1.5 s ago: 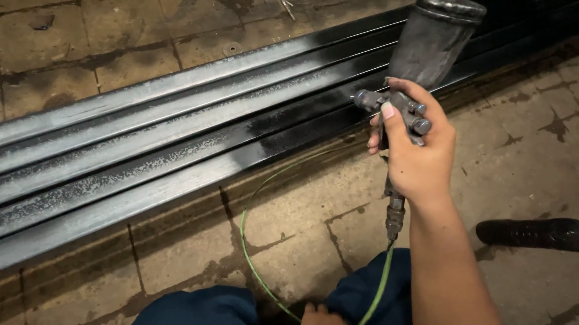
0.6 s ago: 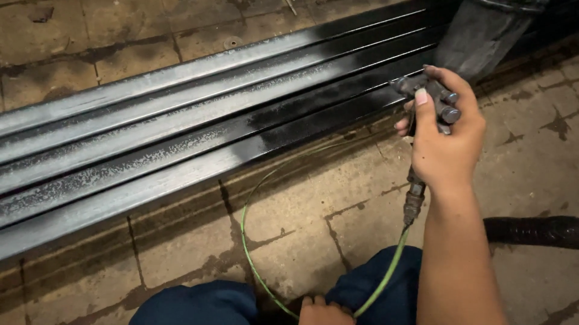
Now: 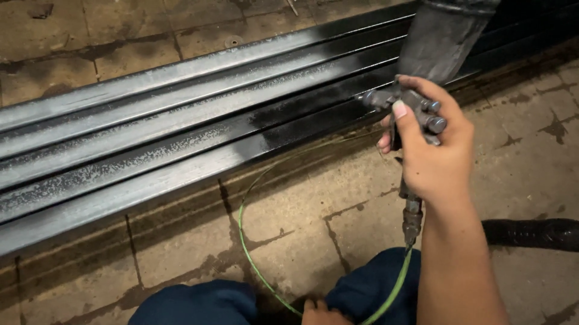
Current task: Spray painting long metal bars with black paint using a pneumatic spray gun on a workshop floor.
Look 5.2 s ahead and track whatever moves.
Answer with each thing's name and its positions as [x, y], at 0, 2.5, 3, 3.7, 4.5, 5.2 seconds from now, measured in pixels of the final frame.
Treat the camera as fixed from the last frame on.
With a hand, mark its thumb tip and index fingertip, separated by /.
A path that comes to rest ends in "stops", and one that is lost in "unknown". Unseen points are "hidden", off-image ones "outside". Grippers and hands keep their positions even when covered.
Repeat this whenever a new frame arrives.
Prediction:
gray pneumatic spray gun with paint cup and green hose: [418, 97] [388, 109] [424, 95] [456, 85] [404, 96] [367, 110]
left hand: [354, 318]/[342, 315] outside [344, 309]/[335, 313] [352, 307]/[340, 315] [351, 312]/[338, 318] [349, 311]/[337, 312]
right hand: [398, 104]/[399, 83] [369, 115]/[369, 93] [405, 98]/[406, 79] [440, 86]/[442, 68] [388, 100]/[388, 80] [353, 114]/[350, 92]

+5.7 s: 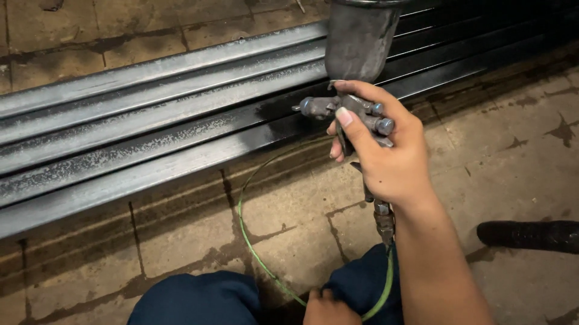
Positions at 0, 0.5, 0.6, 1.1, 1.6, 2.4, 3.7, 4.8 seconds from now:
gray pneumatic spray gun with paint cup and green hose: [355, 104] [338, 110] [341, 109] [370, 93] [402, 85] [485, 79] [364, 93] [342, 97]
left hand: [350, 306]/[340, 321] [355, 312]/outside [358, 311]/[341, 316] [352, 309]/[339, 320] [350, 310]/[343, 323] [368, 320]/[360, 311] [359, 314]/[352, 323] [354, 311]/[345, 320]
right hand: [341, 112]/[336, 86] [328, 120]/[319, 93] [330, 117]/[323, 92] [355, 100]/[352, 76] [386, 90]/[387, 67] [470, 77]/[473, 62] [348, 102]/[349, 78] [330, 105]/[328, 83]

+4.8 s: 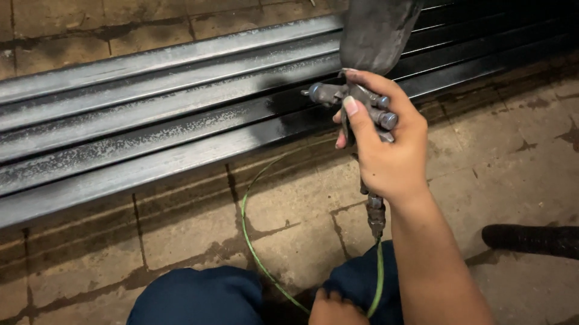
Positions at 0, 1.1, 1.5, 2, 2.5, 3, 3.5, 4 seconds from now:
gray pneumatic spray gun with paint cup and green hose: [364, 92] [459, 69] [472, 48] [427, 52] [362, 67] [346, 78] [379, 73] [425, 63]
left hand: [359, 309]/[348, 318] [365, 303]/[359, 308] [397, 311]/[380, 316] [395, 321]/[380, 320] [378, 312]/[369, 323] [379, 319]/outside outside [386, 324]/[378, 323]
right hand: [350, 100]/[349, 77] [444, 74]/[453, 53] [456, 48]/[456, 32] [412, 55]/[411, 35] [347, 73]/[341, 50] [329, 86]/[324, 60] [366, 79]/[364, 59] [407, 66]/[407, 48]

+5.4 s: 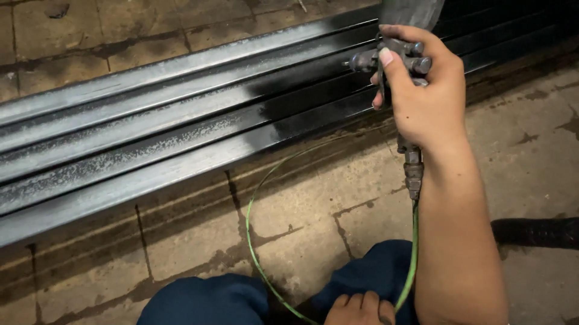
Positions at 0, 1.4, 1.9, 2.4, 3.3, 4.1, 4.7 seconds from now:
gray pneumatic spray gun with paint cup and green hose: [398, 49] [314, 64] [335, 61] [364, 52] [432, 37] [422, 46] [344, 57]
left hand: [386, 310]/[379, 320] [391, 318]/outside [382, 317]/outside [378, 311]/[377, 323] [386, 295]/[387, 279] [382, 290]/[383, 285] [377, 284]/[374, 289]
right hand: [384, 50]/[380, 33] [299, 69]/[291, 49] [322, 65]/[314, 45] [353, 54]/[347, 37] [425, 35]/[426, 26] [410, 39]/[415, 25] [331, 63]/[325, 42]

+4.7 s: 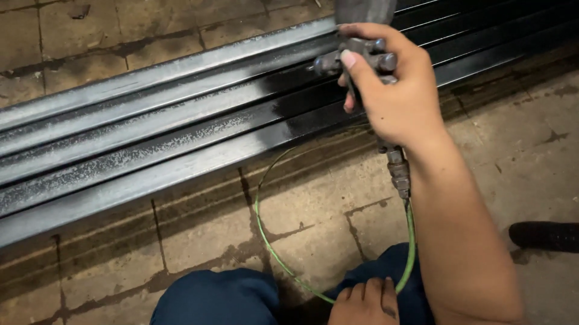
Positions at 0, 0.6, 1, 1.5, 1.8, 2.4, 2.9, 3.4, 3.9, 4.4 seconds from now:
gray pneumatic spray gun with paint cup and green hose: [360, 49] [334, 54] [380, 45] [456, 26] [453, 16] [362, 70] [356, 71] [366, 67] [435, 1] [386, 16]
left hand: [390, 283]/[386, 289] [387, 285]/[385, 293] [385, 283]/[383, 291] [389, 279]/[386, 270] [382, 280]/[383, 262] [348, 41]/outside outside [415, 13]/outside [415, 277]/[401, 267] [402, 275]/[381, 275]
right hand: [347, 54]/[340, 33] [322, 59]/[314, 39] [368, 45]/[362, 27] [441, 24]/[442, 7] [455, 16]/outside [348, 97]/[343, 58] [336, 114]/[327, 97] [352, 106]/[337, 79] outside [373, 19]/outside

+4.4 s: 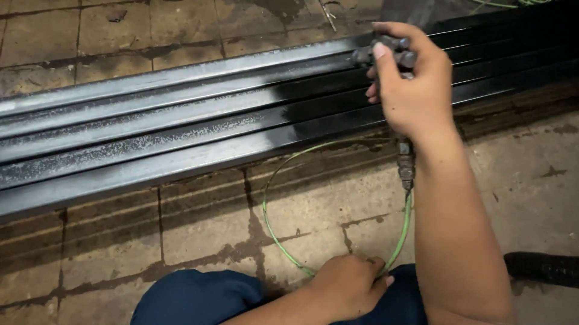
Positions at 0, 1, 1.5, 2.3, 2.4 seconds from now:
gray pneumatic spray gun with paint cup and green hose: [392, 45] [323, 66] [366, 57] [442, 46] [448, 44]
left hand: [392, 281]/[372, 280] [385, 277]/[364, 286] [392, 291]/[370, 284] [380, 290]/[388, 256] [385, 295]/[391, 258]
right hand: [381, 46]/[373, 28] [311, 66]/[303, 51] [358, 57]/[350, 41] [428, 43]/[426, 30] [436, 40]/[434, 28]

